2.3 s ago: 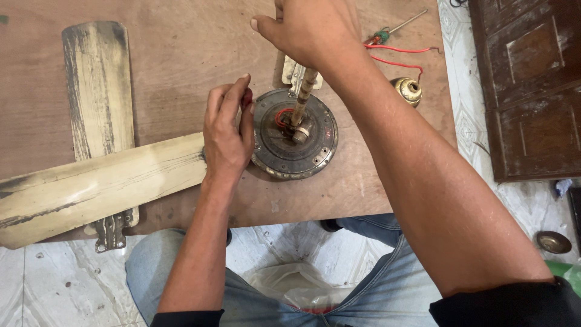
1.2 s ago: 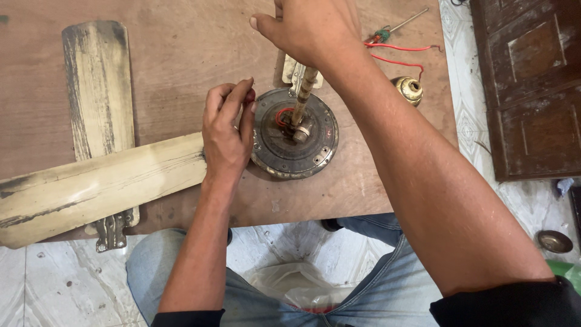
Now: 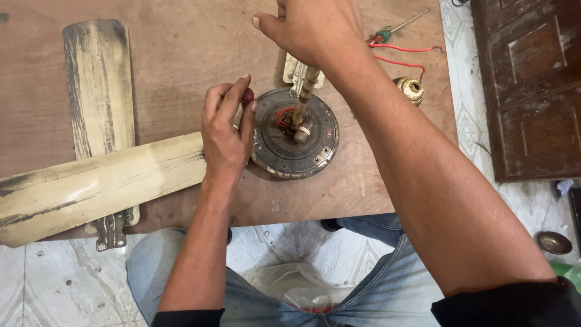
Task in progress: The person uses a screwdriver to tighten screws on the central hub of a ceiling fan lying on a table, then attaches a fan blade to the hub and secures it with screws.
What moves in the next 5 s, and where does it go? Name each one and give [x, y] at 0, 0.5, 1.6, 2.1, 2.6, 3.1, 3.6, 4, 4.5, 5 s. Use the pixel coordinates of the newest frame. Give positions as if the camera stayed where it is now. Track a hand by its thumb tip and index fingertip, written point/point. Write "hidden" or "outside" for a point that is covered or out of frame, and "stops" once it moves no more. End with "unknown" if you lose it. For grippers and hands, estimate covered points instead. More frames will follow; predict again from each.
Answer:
red-handled screwdriver: [247, 96] [247, 97] [250, 95] [246, 97] [252, 94] [293, 95] hidden hidden hidden hidden
left hand: [253, 102]/[247, 77] [255, 104]/[249, 79] [248, 102]/[249, 79] [253, 102]/[249, 82] [255, 100]/[251, 84] [252, 89]/[261, 101] [245, 77]/[254, 108] [251, 76]/[260, 101] [250, 76]/[254, 107] [251, 87]/[254, 113]

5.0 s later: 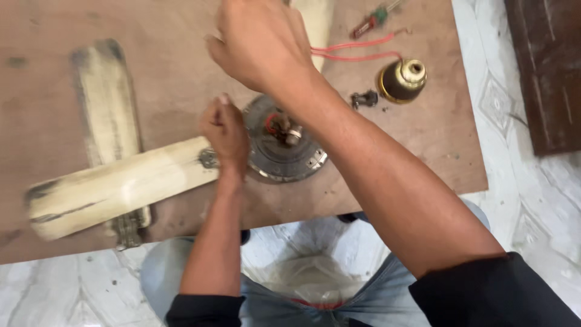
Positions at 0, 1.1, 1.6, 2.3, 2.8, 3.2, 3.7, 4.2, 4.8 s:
red-handled screwdriver: hidden [308, 316] [369, 257] [352, 240] [367, 235] stops
ceiling fan with two attached blades: [285, 138] [281, 153] [281, 153] [281, 153] [281, 153] [278, 150] [285, 155] [291, 150] [290, 146]
left hand: [225, 100]/[235, 124] [252, 210]/[262, 210] [214, 199]/[222, 196] [214, 197]/[221, 195] [243, 167]/[221, 162] [259, 163]/[210, 154] [253, 167]/[211, 147] [251, 155]/[222, 136] [244, 142]/[237, 135]
right hand: [214, 48]/[237, 47] [313, 249]/[312, 246] [359, 193]/[355, 185] [352, 186]/[352, 178] [327, 157]/[332, 141] [315, 132]/[323, 120] [318, 149]/[313, 149] [318, 155]/[317, 156] [307, 163]/[311, 168]

